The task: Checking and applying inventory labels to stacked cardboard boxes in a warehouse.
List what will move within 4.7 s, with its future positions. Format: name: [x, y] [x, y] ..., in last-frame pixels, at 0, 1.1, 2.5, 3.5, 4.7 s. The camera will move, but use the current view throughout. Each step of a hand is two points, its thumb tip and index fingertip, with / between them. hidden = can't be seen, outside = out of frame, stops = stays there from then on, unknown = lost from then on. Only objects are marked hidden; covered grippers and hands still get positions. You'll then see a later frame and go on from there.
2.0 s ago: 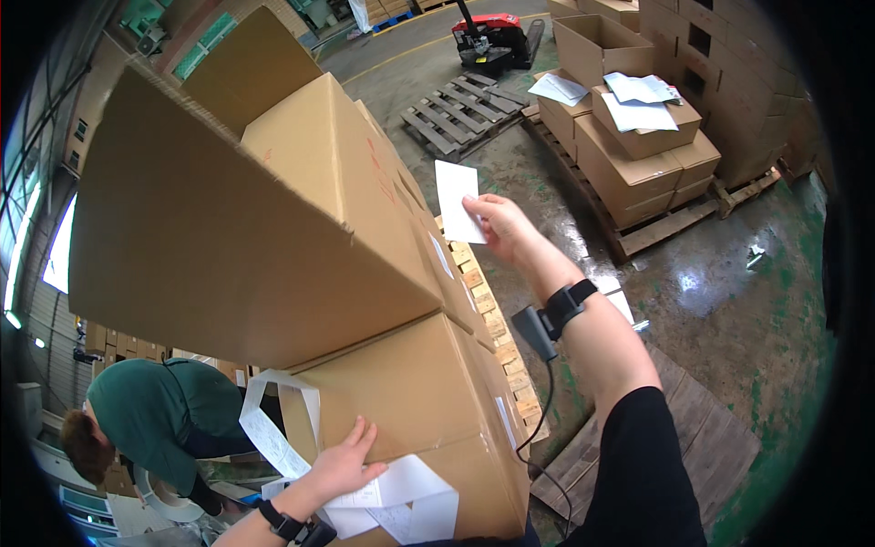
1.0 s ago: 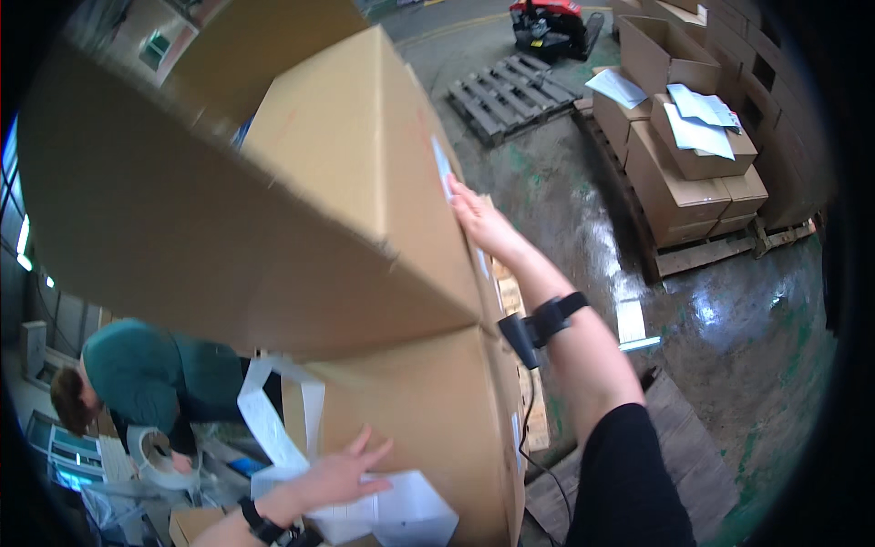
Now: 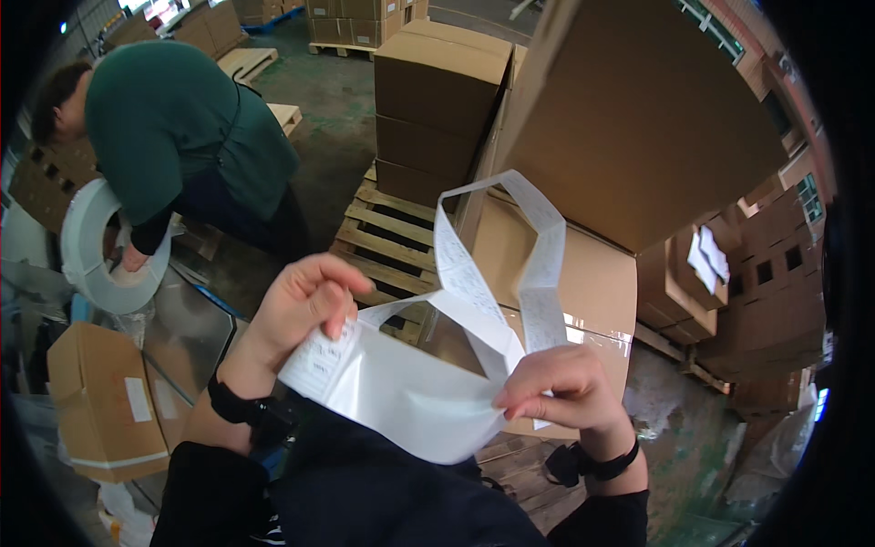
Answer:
long strip of white labels: [396, 390] [383, 200] [454, 107] [479, 119] hidden
white inventory label: [458, 417] [588, 157] [497, 128] [520, 123] hidden
cardboard box of blue cartons with a yellow note: [622, 123] [622, 123] [622, 123] [622, 123] outside
left hand: [336, 290]/[363, 288] [310, 176]/[316, 186] [497, 105]/[489, 110] [522, 109]/[517, 111] outside
right hand: [508, 414]/[511, 405] [679, 79]/[674, 87] [493, 148]/[495, 150] [510, 142]/[514, 154] [534, 306]/[538, 314]

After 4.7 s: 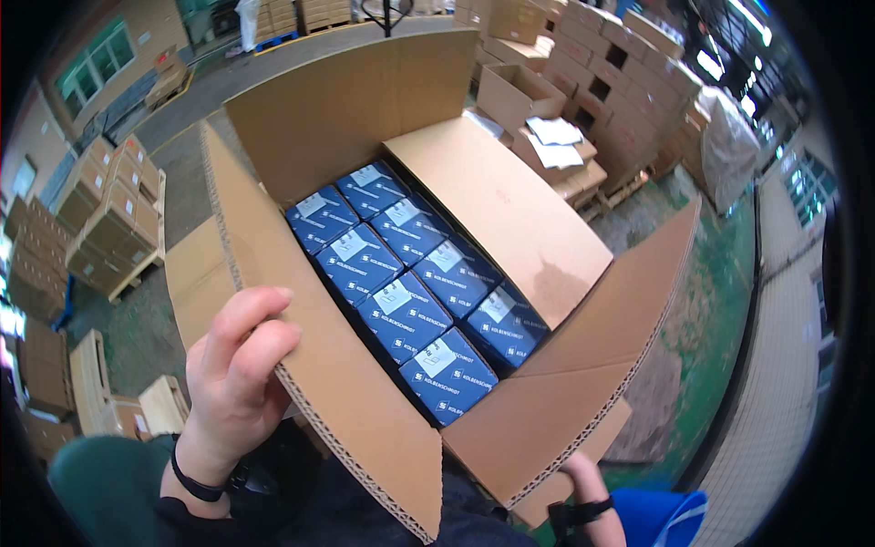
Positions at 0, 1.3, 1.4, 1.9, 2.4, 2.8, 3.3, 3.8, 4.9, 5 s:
long strip of white labels: hidden hidden hidden hidden hidden hidden hidden hidden [130, 495] [178, 500]
cardboard box of blue cartons with a yellow note: [424, 287] [461, 276] [460, 276] [457, 277] [454, 272] [454, 269] [448, 272] [441, 268] [466, 211] [466, 211]
left hand: [301, 353]/[293, 331] [324, 345]/[326, 322] [325, 343]/[326, 319] [316, 344]/[323, 314] [307, 345]/[322, 315] [313, 344]/[318, 317] [331, 358]/[323, 333] [333, 384]/[335, 334] unknown
right hand: [528, 451]/[530, 439] [671, 198]/[645, 166] [668, 198]/[643, 165] [662, 195]/[637, 162] [659, 188]/[637, 162] [657, 186]/[640, 165] [655, 175]/[647, 167] [655, 163]/[648, 163] [367, 497]/[328, 456] [364, 504]/[330, 472]

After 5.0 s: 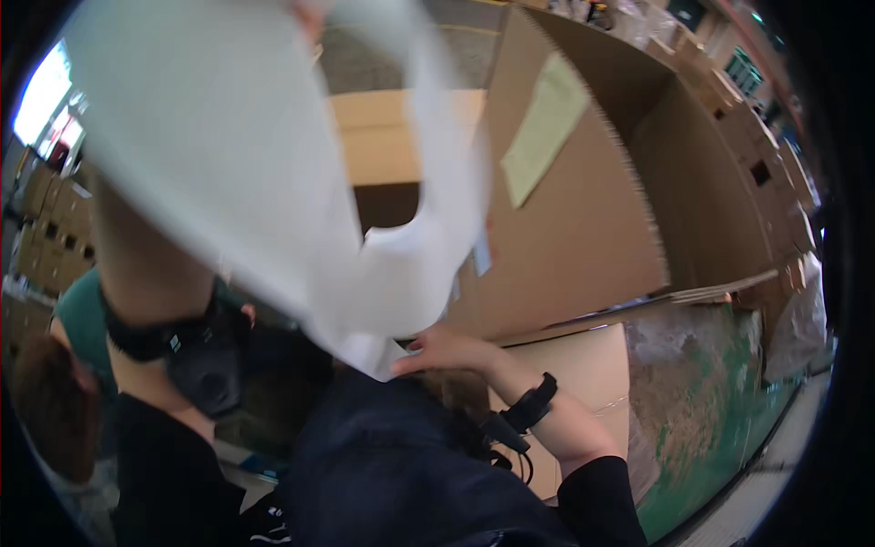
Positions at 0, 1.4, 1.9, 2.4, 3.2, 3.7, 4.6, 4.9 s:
long strip of white labels: [273, 205] [346, 293] [366, 260] [283, 285] [273, 233] [382, 211] [384, 263] [371, 298]
left hand: outside [254, 340]/[269, 329] unknown
right hand: [396, 369]/[381, 325] [516, 217]/[506, 181] [468, 365]/[460, 345] [363, 348]/[345, 289] [381, 248]/[348, 176] [403, 140]/[381, 137] [376, 260]/[372, 252] [396, 263]/[392, 252]

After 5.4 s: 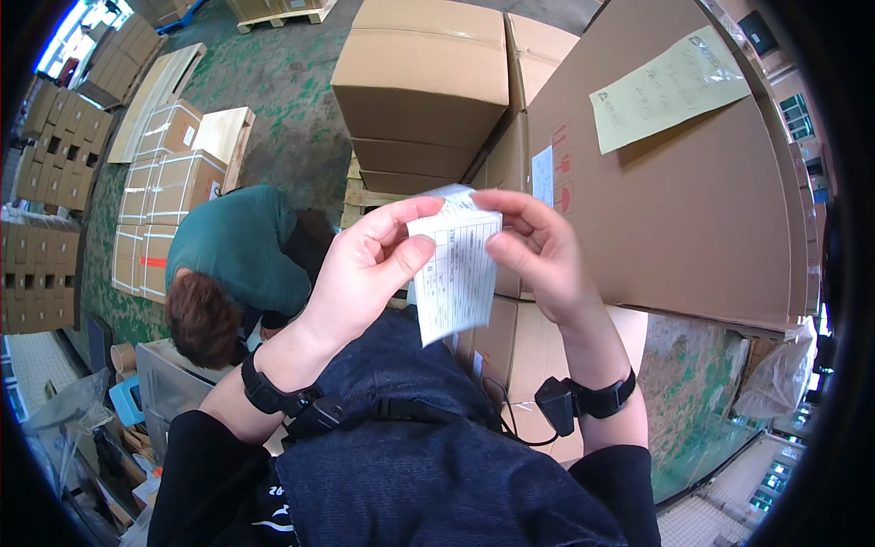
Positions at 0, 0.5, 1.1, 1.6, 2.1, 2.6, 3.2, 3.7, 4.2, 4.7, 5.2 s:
long strip of white labels: [454, 271] [452, 270] [351, 252] [335, 262] [329, 256] [331, 247] [333, 249] [340, 252] [339, 274] [497, 351] [607, 460]
white inventory label: [454, 273] [453, 271] [447, 201] [438, 241] [445, 243] [449, 245] [452, 245] [452, 244] [452, 244] hidden hidden
left hand: [428, 247]/[436, 204] [379, 226]/[422, 214] [322, 258]/[337, 257] [340, 309]/[345, 309] [341, 311]/[338, 313] [348, 302]/[341, 308] [349, 300]/[342, 306] [355, 313]/[350, 297] [161, 273]/[165, 308] [199, 95]/[206, 101] [477, 317]/[509, 307]
right hand: [497, 222]/[482, 202] [480, 236]/[480, 220] [474, 225]/[483, 218] [433, 262]/[438, 261] [443, 257]/[444, 258] [448, 257]/[449, 259] [448, 255]/[444, 261] [423, 284]/[428, 288] [393, 260]/[414, 226] [583, 374]/[626, 338] [688, 518]/[723, 500]

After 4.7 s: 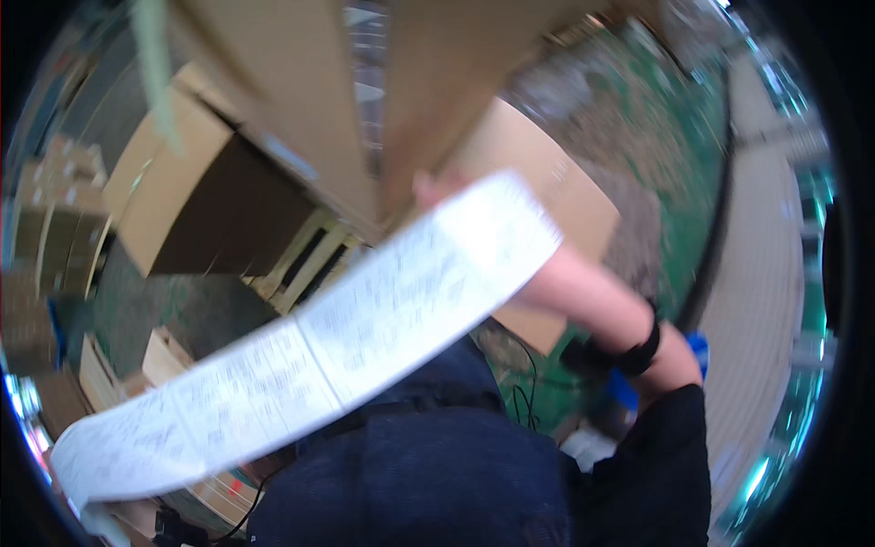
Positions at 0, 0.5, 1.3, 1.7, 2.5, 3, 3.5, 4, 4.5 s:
long strip of white labels: [314, 356] [578, 282] [642, 237] [636, 309] [674, 246] [674, 113] [662, 77] [636, 62] [579, 48]
white inventory label: hidden hidden hidden hidden [712, 245] [705, 92] [693, 61] [631, 7] [555, 2]
left hand: [88, 425]/[93, 422] [359, 296]/[375, 258] [525, 327]/[521, 315] [626, 336]/[617, 326] [682, 267]/[678, 259] [682, 123]/[673, 113] [669, 80]/[661, 76] [639, 66]/[622, 51] [577, 50]/[544, 40]
right hand: [446, 255]/[423, 191] [739, 257]/[761, 195] [739, 136]/[742, 112] [659, 312]/[659, 293] [691, 266]/[690, 256] [689, 123]/[687, 108] [670, 79]/[666, 73] [623, 5]/[621, 6] [544, 18]/[526, 19]

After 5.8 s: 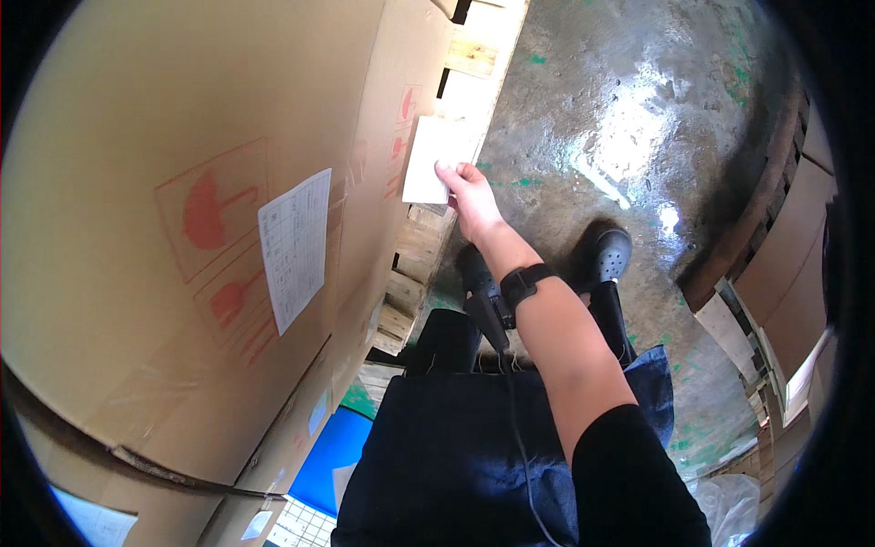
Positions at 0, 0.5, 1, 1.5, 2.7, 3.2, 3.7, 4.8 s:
white inventory label: [435, 160] [415, 148] [415, 144] [415, 144] hidden hidden hidden hidden
left hand: [280, 525]/[278, 503] [286, 517]/[285, 501] outside/[299, 536] unknown
right hand: [438, 165]/[442, 170] [416, 159]/[426, 156] [475, 223]/[471, 203] unknown

